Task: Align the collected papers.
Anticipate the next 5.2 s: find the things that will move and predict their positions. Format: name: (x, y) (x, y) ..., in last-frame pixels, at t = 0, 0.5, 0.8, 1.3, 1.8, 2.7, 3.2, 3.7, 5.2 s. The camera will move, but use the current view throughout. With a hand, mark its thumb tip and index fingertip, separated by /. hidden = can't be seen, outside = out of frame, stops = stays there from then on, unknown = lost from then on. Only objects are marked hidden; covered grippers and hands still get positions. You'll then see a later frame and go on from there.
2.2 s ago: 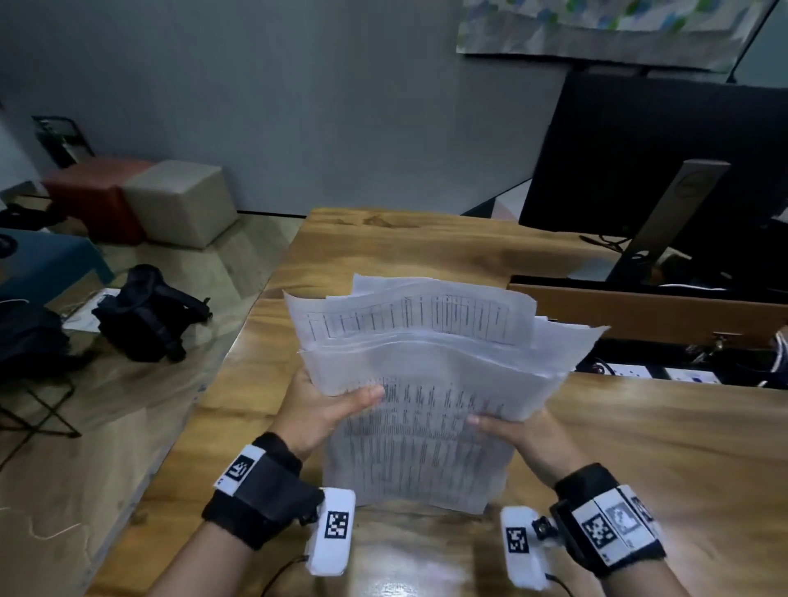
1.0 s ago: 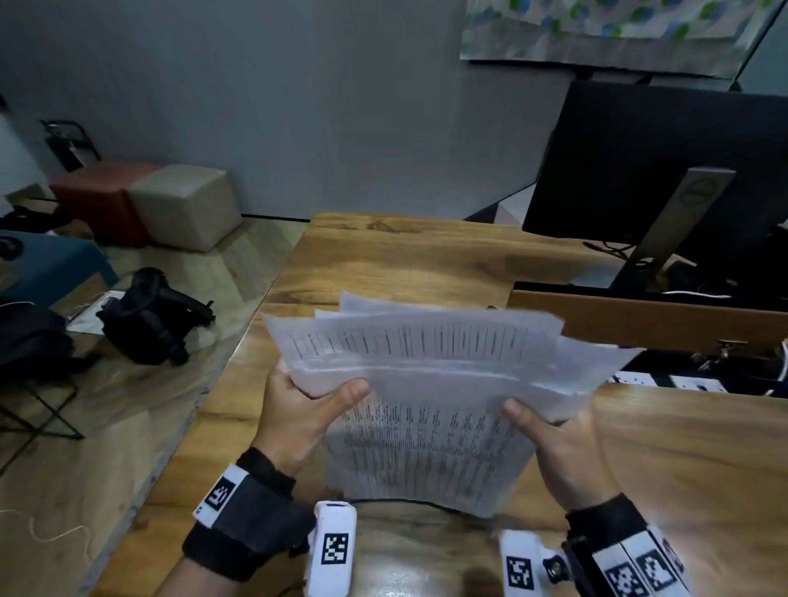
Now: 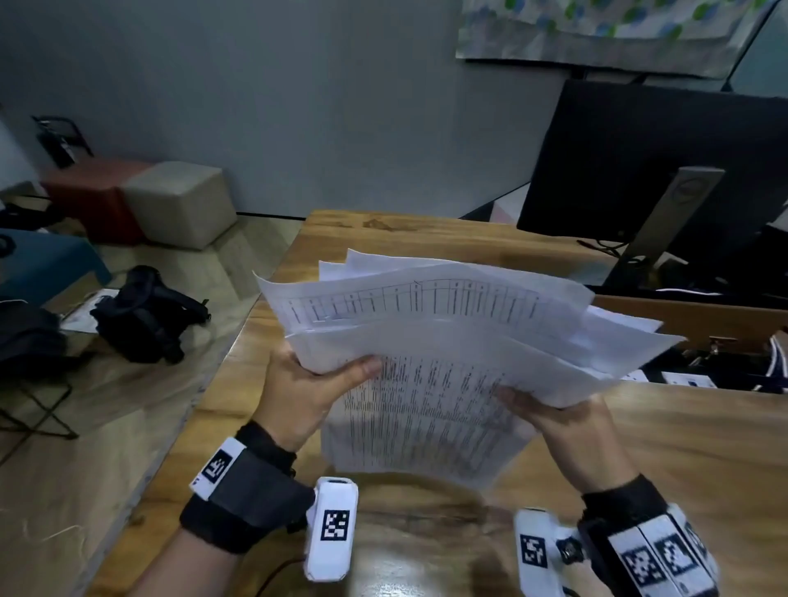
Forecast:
stack of printed white papers: (437, 375) (454, 399) (436, 470) (406, 518) (415, 416) (418, 461) (415, 504) (411, 478) (414, 476)
left hand: (378, 369)/(369, 322) (370, 446)/(342, 453) (347, 501)/(349, 487) (310, 536)/(314, 500) (330, 461)/(313, 432) (334, 466)/(330, 432) (343, 456)/(340, 433) (334, 429)/(330, 411) (318, 506)/(334, 515)
right hand: (505, 406)/(512, 359) (503, 390)/(505, 375) (502, 471)/(487, 457) (486, 508)/(473, 510) (510, 464)/(515, 440) (507, 482)/(505, 451) (483, 479)/(479, 454) (493, 524)/(480, 490) (463, 509)/(461, 488)

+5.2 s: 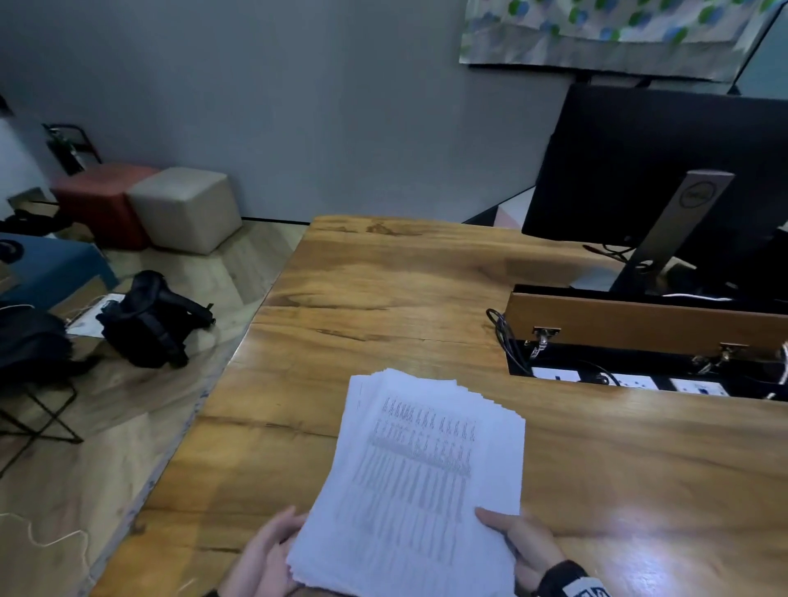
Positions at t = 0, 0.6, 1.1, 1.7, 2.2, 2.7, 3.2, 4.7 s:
stack of printed white papers: (419, 486) (419, 506) (439, 438) (446, 426) (438, 424) (435, 431) (434, 431) (437, 447)
left hand: (320, 517)/(336, 526) (373, 500)/(335, 469) (394, 448)/(398, 418) (405, 427)/(392, 393) (398, 399)/(378, 367) (380, 389)/(359, 348) (328, 363)/(337, 351) (421, 393)/(404, 385)
right hand: (469, 521)/(467, 498) (450, 534)/(443, 502) (483, 473)/(474, 443) (486, 455)/(491, 421) (480, 428)/(493, 379) (486, 426)/(492, 384) (486, 439)/(489, 389) (467, 436)/(471, 434)

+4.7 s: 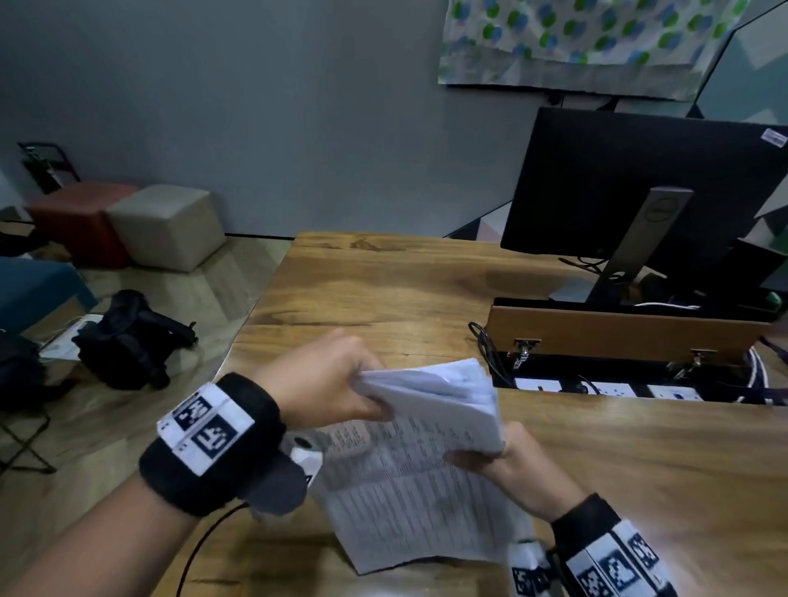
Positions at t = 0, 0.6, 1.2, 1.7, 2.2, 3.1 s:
stack of printed white papers: (416, 465) (409, 440) (410, 447) (418, 457) (409, 419) (416, 466)
left hand: (398, 412)/(381, 404) (316, 449)/(312, 407) (315, 460)/(310, 432) (354, 472)/(321, 479) (361, 409)/(357, 385) (364, 472)/(360, 450)
right hand: (446, 452)/(452, 450) (485, 483)/(491, 446) (497, 484)/(501, 459) (486, 488)/(491, 461) (467, 462)/(461, 436) (459, 459)/(454, 447)

